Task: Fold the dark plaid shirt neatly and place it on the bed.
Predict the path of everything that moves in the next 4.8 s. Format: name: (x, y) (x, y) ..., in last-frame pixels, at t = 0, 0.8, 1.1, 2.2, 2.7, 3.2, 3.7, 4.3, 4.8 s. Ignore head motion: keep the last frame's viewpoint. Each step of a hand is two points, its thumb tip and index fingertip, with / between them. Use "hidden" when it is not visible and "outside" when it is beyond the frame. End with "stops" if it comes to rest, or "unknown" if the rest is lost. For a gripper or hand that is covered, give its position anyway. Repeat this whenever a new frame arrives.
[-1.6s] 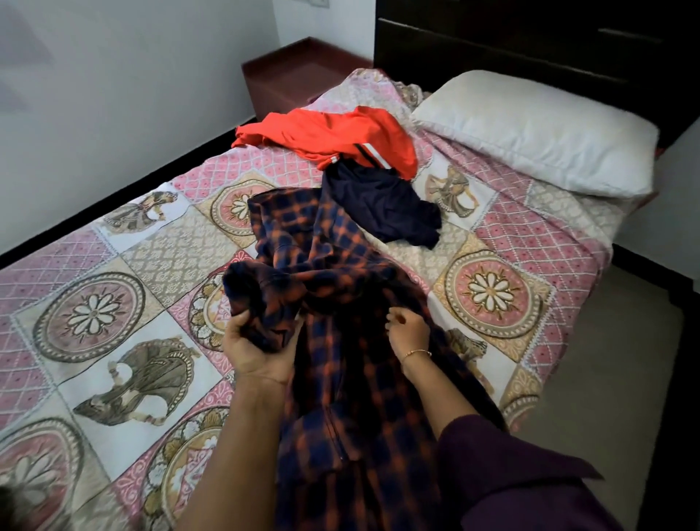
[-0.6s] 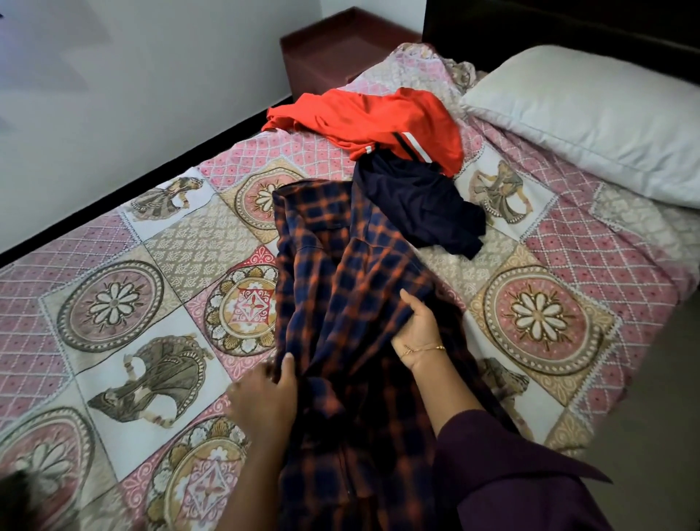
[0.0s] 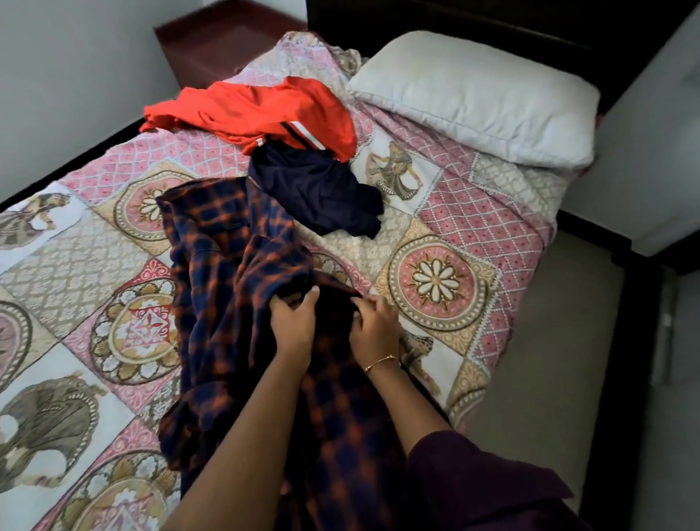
navy and orange plaid shirt: (273, 350) (312, 362) (294, 364) (297, 374) (316, 376) (309, 364) (303, 379) (301, 388) (286, 398)
left hand: (317, 288)/(294, 286) (286, 263)/(310, 257) (385, 319)/(379, 328) (430, 389)/(414, 403) (425, 365)/(417, 385) (425, 363)/(407, 377) (425, 367)/(423, 380) (439, 396)/(432, 404) (339, 380)/(338, 381)
right hand: (353, 311)/(352, 301) (402, 393)/(404, 365) (433, 428)/(439, 416) (446, 446)/(460, 427) (495, 441)/(490, 456) (451, 462)/(458, 456) (453, 453)/(462, 440) (484, 451)/(487, 471) outside

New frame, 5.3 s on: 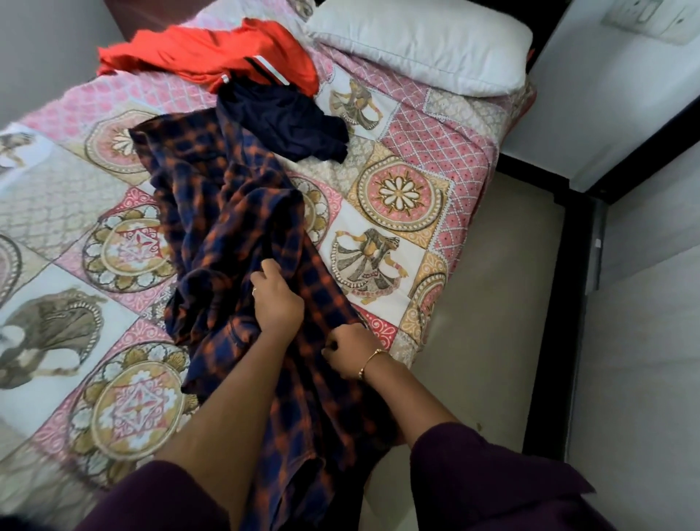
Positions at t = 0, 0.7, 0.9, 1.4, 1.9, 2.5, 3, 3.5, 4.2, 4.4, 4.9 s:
navy and orange plaid shirt: (243, 296) (255, 248) (244, 235) (230, 222) (222, 213) (224, 222) (227, 248) (215, 276) (209, 261) (200, 253) (206, 238)
left hand: (283, 292)/(273, 272) (238, 197)/(233, 171) (186, 185)/(182, 171) (202, 151)/(201, 166) (164, 124)/(169, 137) (135, 149)/(139, 178) (174, 242)/(181, 282) (80, 301)/(102, 286) (106, 258)/(122, 231) (63, 228)/(98, 211) (236, 269)/(242, 258)
right hand: (325, 340)/(329, 344) (267, 224)/(266, 221) (231, 225)/(243, 211) (233, 203)/(231, 197) (242, 240)/(229, 198) (225, 171)/(223, 178) (241, 233)/(232, 206) (232, 255)/(226, 241) (189, 239)/(191, 221) (194, 232)/(203, 215) (188, 190)/(191, 231)

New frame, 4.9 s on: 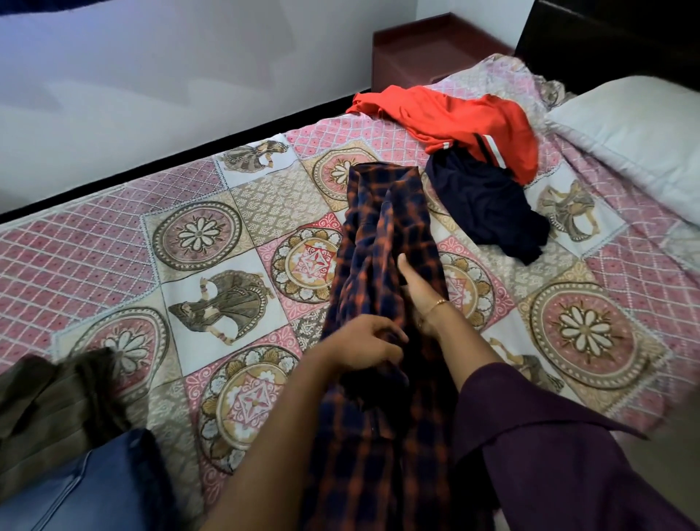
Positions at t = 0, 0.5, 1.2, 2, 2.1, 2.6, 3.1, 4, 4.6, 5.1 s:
navy and orange plaid shirt: (383, 307) (381, 329) (390, 329) (386, 403) (388, 408) (396, 434) (392, 320) (393, 314) (398, 331) (394, 281)
left hand: (398, 357)/(406, 345) (434, 371)/(422, 366) (418, 390)/(391, 348) (333, 475)/(283, 450) (338, 505)/(283, 475) outside/(324, 510) (330, 342)/(320, 321) (406, 380)/(381, 352) (375, 466)/(376, 383) (343, 299)/(343, 290)
right hand: (388, 255)/(370, 286) (425, 324)/(428, 289) (419, 351)/(440, 320) (430, 471)/(473, 460) (436, 496)/(485, 483) outside/(496, 499) (463, 355)/(467, 342) (456, 358)/(432, 358) (427, 455)/(412, 383) (447, 325)/(446, 318)

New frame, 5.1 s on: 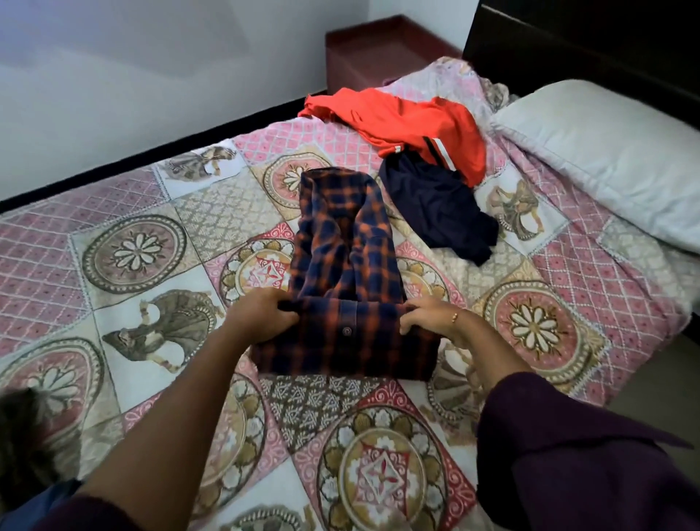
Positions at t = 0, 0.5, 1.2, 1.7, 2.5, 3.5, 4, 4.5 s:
navy and orange plaid shirt: (345, 285) (346, 263) (345, 249) (345, 265) (349, 201) (344, 202) (273, 202) (303, 278)
left hand: (293, 306)/(294, 296) (280, 271)/(280, 274) (357, 283)/(343, 257) (298, 353)/(305, 315) (289, 170)/(289, 171) (326, 182)/(326, 189) (332, 170)/(315, 169) (254, 243)/(240, 249)
right hand: (398, 326)/(397, 319) (410, 272)/(403, 264) (355, 281)/(358, 263) (389, 337)/(382, 305) (401, 164)/(408, 166) (338, 183)/(348, 170) unknown

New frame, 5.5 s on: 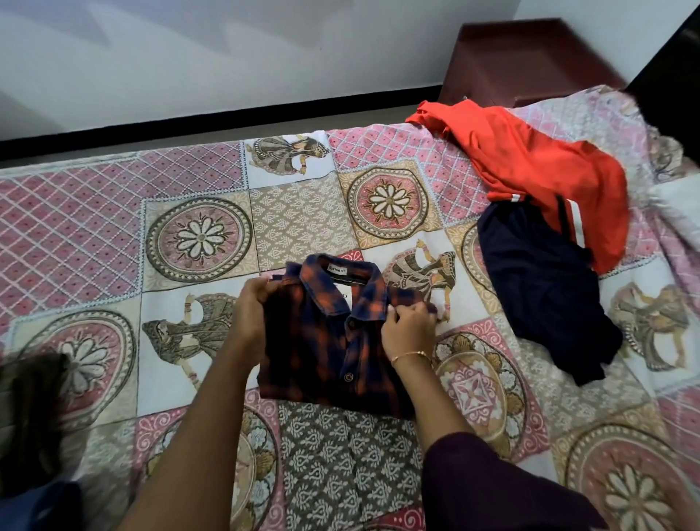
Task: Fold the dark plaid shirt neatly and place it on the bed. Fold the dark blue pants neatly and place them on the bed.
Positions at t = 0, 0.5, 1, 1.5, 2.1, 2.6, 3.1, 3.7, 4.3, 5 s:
navy and orange plaid shirt: (339, 342) (340, 349) (344, 342) (347, 343) (353, 333) (357, 338) (346, 337) (105, 483) outside outside
left hand: (271, 280)/(299, 296) (295, 296)/(304, 299) (287, 266)/(288, 273) (277, 266)/(258, 288) (266, 297)/(259, 306) (291, 292)/(277, 314) (275, 314)/(283, 318) outside outside outside
right hand: (393, 303)/(395, 313) (403, 302)/(397, 301) (423, 289)/(420, 287) (437, 296)/(448, 306) (430, 336)/(421, 344) (437, 345)/(443, 351) (381, 326)/(374, 335) (52, 526)/outside outside (30, 432)/(47, 448)

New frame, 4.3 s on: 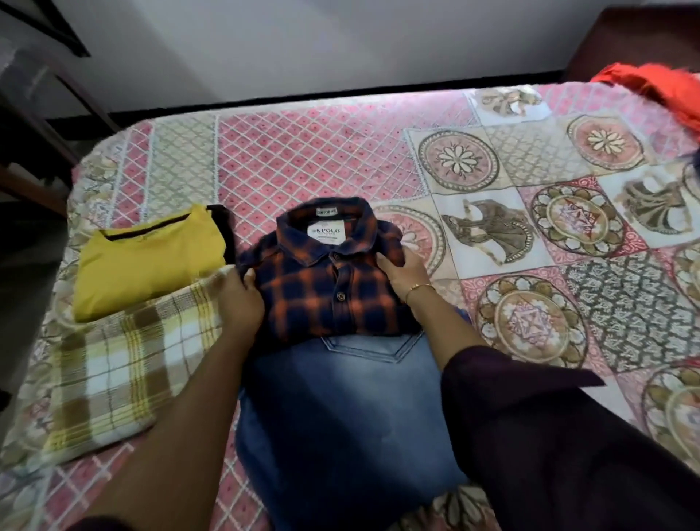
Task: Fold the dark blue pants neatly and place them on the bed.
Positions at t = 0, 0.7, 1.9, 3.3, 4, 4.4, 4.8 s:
navy and orange plaid shirt: (326, 279) (301, 295) hidden hidden hidden hidden hidden
dark blue pants: (696, 166) (696, 166) outside outside outside outside outside
left hand: (247, 272)/(246, 278) (363, 252)/(362, 236) outside unknown
right hand: (377, 254)/(383, 252) (446, 267)/(441, 286) outside outside outside unknown

